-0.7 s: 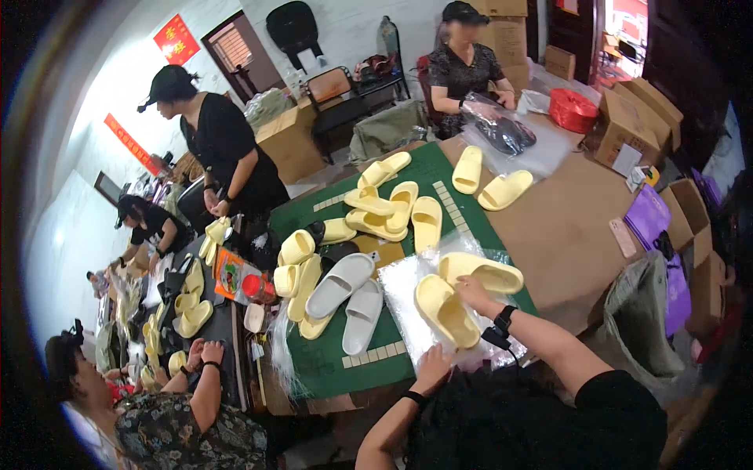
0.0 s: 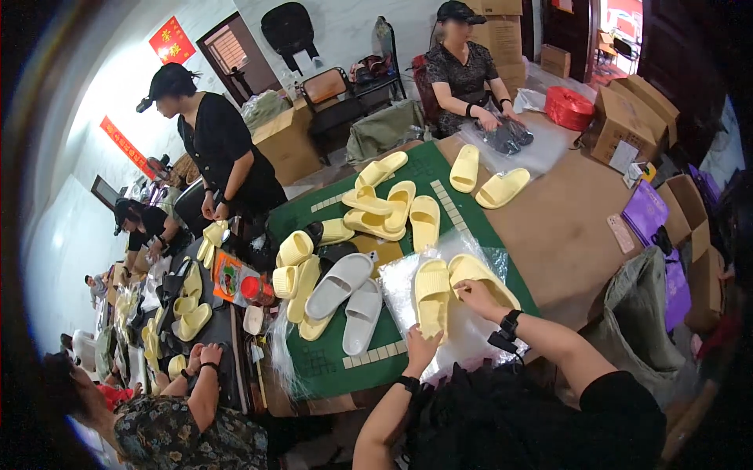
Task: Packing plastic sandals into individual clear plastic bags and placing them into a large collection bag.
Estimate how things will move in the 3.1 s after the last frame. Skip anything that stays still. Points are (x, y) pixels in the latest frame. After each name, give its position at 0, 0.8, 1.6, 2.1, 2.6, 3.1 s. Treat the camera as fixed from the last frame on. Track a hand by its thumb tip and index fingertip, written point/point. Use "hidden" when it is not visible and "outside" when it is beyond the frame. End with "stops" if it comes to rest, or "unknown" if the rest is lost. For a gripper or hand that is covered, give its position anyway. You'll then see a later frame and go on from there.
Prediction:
yellow slide sandal: (432, 301) (429, 320) (436, 327) (435, 319) (430, 312) (429, 311)
yellow slide sandal: (484, 284) (482, 289) (473, 306) (489, 301) (495, 296) (483, 309)
left hand: (440, 333)/(419, 325) (434, 337)/(428, 328) (437, 335)/(437, 334) (432, 332)/(434, 335) (425, 324)/(426, 325) (425, 322)/(425, 325)
right hand: (461, 293)/(457, 286) (480, 295)/(484, 288) (476, 314)/(478, 278) (481, 317)/(464, 313) (501, 287)/(500, 271) (487, 304)/(479, 306)

